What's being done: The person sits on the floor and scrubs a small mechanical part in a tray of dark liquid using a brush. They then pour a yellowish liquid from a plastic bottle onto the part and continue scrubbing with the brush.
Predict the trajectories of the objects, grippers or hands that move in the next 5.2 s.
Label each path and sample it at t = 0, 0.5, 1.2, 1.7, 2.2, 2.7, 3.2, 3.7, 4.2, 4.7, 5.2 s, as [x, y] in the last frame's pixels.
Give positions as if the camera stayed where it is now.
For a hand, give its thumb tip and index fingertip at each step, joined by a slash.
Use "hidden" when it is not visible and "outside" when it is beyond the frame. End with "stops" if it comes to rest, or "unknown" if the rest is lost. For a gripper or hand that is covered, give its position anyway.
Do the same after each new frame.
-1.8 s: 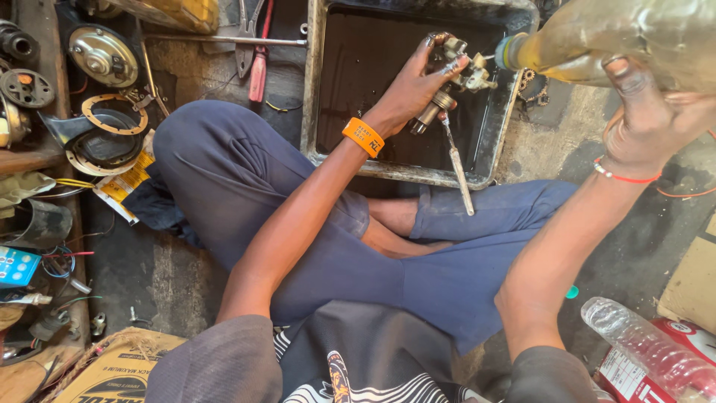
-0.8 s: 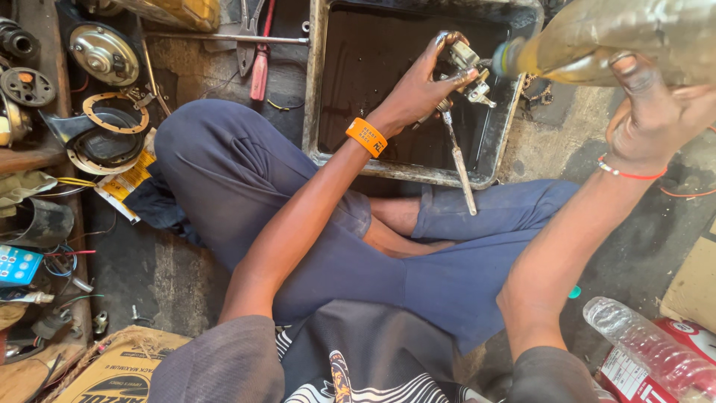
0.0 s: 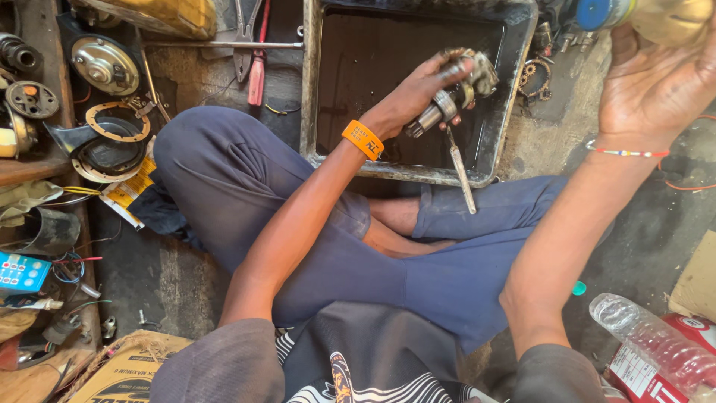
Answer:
metal starter drive gear assembly: [459, 90] [456, 93] [450, 92] [439, 81] [431, 73] [433, 79] [444, 86] [444, 88] [444, 88] [459, 70] [467, 79]
blue-capped plastic bottle of yellowish liquid: [654, 18] [630, 40] [603, 51] [591, 59] [589, 51] [587, 55] [608, 50] [595, 48] [595, 49] [617, 45] [610, 70]
left hand: [465, 67]/[473, 60] [466, 63]/[473, 87] [460, 61]/[473, 75] [429, 39]/[462, 71] [415, 34]/[446, 66] [423, 36]/[450, 55] [433, 46]/[457, 88] [431, 54]/[457, 84] [432, 53]/[456, 85] [476, 104]/[469, 56] [450, 102]/[454, 50]
right hand: [713, 29]/[690, 5] [691, 55]/[683, 36] [627, 75]/[622, 64] [587, 87]/[652, 43] [575, 78]/[613, 52] [573, 80]/[604, 58] [654, 63]/[646, 58] [607, 72]/[609, 51] [607, 77]/[610, 56] [704, 88]/[697, 37] [649, 104]/[645, 89]

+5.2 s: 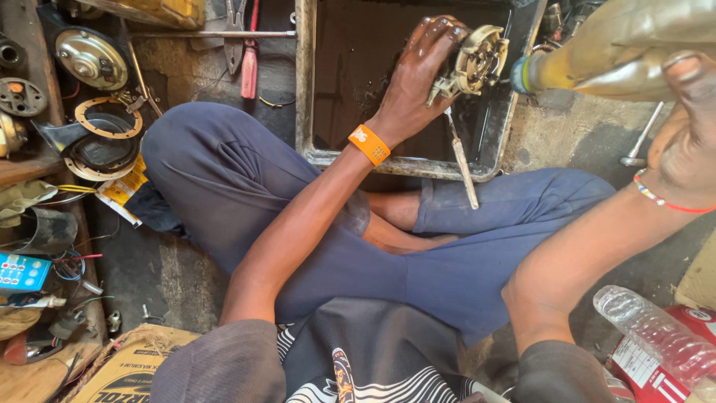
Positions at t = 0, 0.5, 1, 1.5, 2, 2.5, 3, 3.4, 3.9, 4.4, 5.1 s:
metal starter drive gear assembly: [474, 63] [476, 60] [478, 61] [460, 76] [423, 85] [457, 65] [476, 60] [474, 59] [478, 61] [479, 57] [480, 68]
blue-capped plastic bottle of yellowish liquid: [632, 52] [619, 35] [615, 30] [631, 15] [661, 14] outside [636, 24] [628, 31] [623, 28] [625, 39] [635, 24]
left hand: [455, 88]/[461, 30] [463, 88]/[456, 28] [471, 94]/[454, 31] [452, 99]/[433, 80] [419, 93]/[404, 79] [449, 80]/[463, 28] [467, 89]/[471, 26] [472, 87]/[472, 22] [480, 92]/[486, 35] [478, 84]/[475, 16] [485, 106]/[489, 67]
right hand: [675, 90]/[671, 74] [661, 44]/[655, 37] [659, 28]/[652, 24] [709, 7]/outside [709, 18]/outside outside [680, 52]/[661, 47] [658, 50]/[664, 45] [646, 39]/[657, 76] [641, 47]/[640, 55] [691, 31]/[672, 37]

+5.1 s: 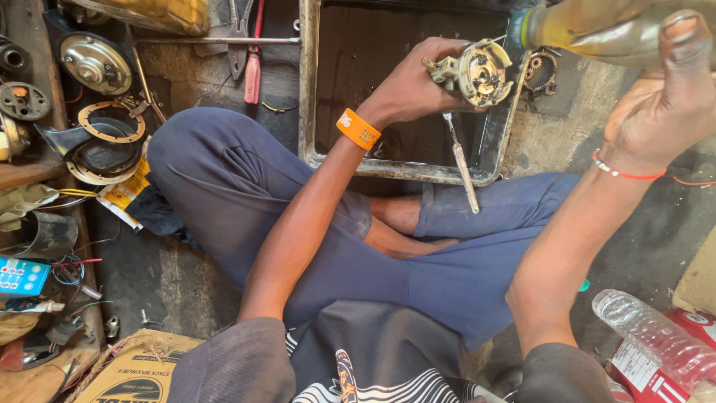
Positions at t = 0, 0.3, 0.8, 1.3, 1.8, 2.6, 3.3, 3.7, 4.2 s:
metal starter drive gear assembly: [479, 73] [479, 70] [466, 60] [441, 64] [428, 48] [440, 50] [446, 60] [461, 55] [497, 27]
blue-capped plastic bottle of yellowish liquid: [626, 30] [618, 32] [617, 42] [614, 31] [627, 23] [621, 27] [608, 37] outside outside
left hand: [484, 109]/[487, 72] [482, 109]/[481, 73] [480, 93]/[470, 56] [466, 58]/[469, 54] [423, 15]/[440, 34] [445, 32]/[449, 45] [448, 22]/[458, 56] [486, 50]/[480, 66] [503, 56]/outside
right hand: [680, 36]/[662, 42] [667, 42]/[649, 47] [667, 49]/[652, 36] [688, 25]/[671, 10] [704, 27]/outside [652, 53]/[647, 46] [629, 68]/[625, 77] [658, 36]/[710, 3] outside

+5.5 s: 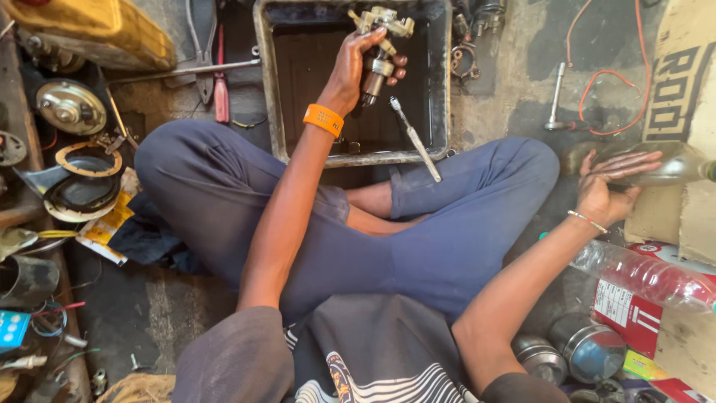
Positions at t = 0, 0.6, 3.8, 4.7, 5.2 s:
metal starter drive gear assembly: [380, 47] [381, 43] hidden hidden outside
blue-capped plastic bottle of yellowish liquid: [643, 165] [638, 162] [622, 150] stops
black cylindrical solenoid: [489, 16] [489, 16] [489, 16] outside outside
left hand: [379, 26]/[391, 37] [348, 8]/[393, 22] [344, 33]/outside [367, 100]/[357, 79] [367, 100]/[357, 79]
right hand: [653, 178]/[603, 139] [662, 173]/[617, 138] [506, 54]/[499, 53] [505, 8]/outside [516, 1]/outside

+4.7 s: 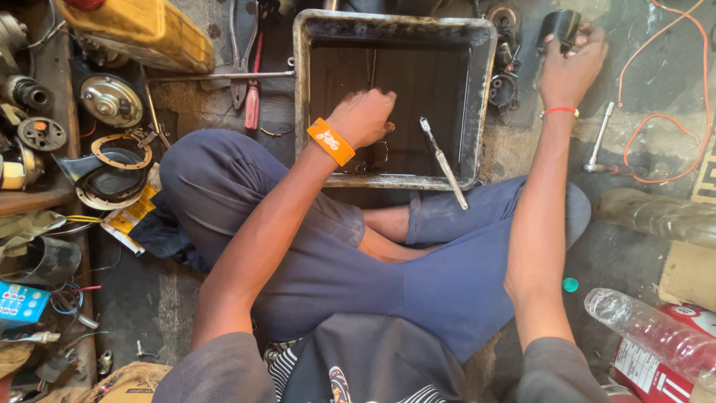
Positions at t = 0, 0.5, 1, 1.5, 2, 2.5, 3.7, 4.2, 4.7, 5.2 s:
black cylindrical solenoid: [558, 30] [580, 24] [589, 28] [580, 39] stops
small steel plunger: hidden hidden hidden hidden [504, 56] [523, 50] [398, 104] [399, 103] [393, 95] [393, 87]
left hand: [391, 128]/[384, 105] [391, 128]/[383, 105] [389, 129]/[381, 107] [391, 127]/[382, 107] [392, 127]/[383, 107] [395, 118]/[383, 103] [391, 121]/[388, 98] [390, 116]/[386, 111] [374, 107]/[381, 88] [376, 96]/[380, 63]
right hand: [551, 41]/[583, 26] [565, 33]/[597, 25] [567, 44]/[607, 28] [501, 49]/[529, 11] [497, 66]/[509, 41] [511, 59]/[520, 39] [407, 114]/[405, 94] [503, 56]/[508, 41] [521, 51]/[527, 36] [513, 91]/[521, 87]

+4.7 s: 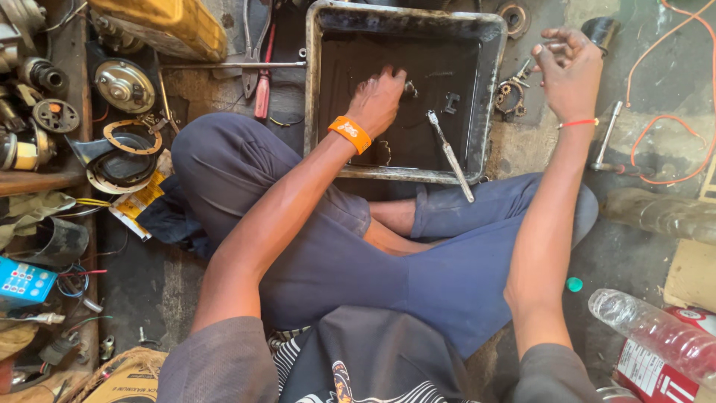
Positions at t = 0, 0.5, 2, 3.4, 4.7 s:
white toothbrush: [451, 156] [451, 156] [451, 156] [451, 156] [423, 81]
small steel plunger: [407, 88] [407, 80] [402, 76] [406, 80] [397, 57]
ring-shaped metal brush holder: [509, 97] [508, 96] [455, 77] stops
left hand: [387, 100]/[395, 81] [390, 89]/[396, 56] [382, 87]/[388, 50] [392, 91]/[393, 50] [391, 74]/[388, 38]
right hand: [537, 50]/[543, 35] [524, 92]/[532, 88] [524, 82]/[525, 83] [524, 88]/[524, 85] [432, 105]/[421, 88]

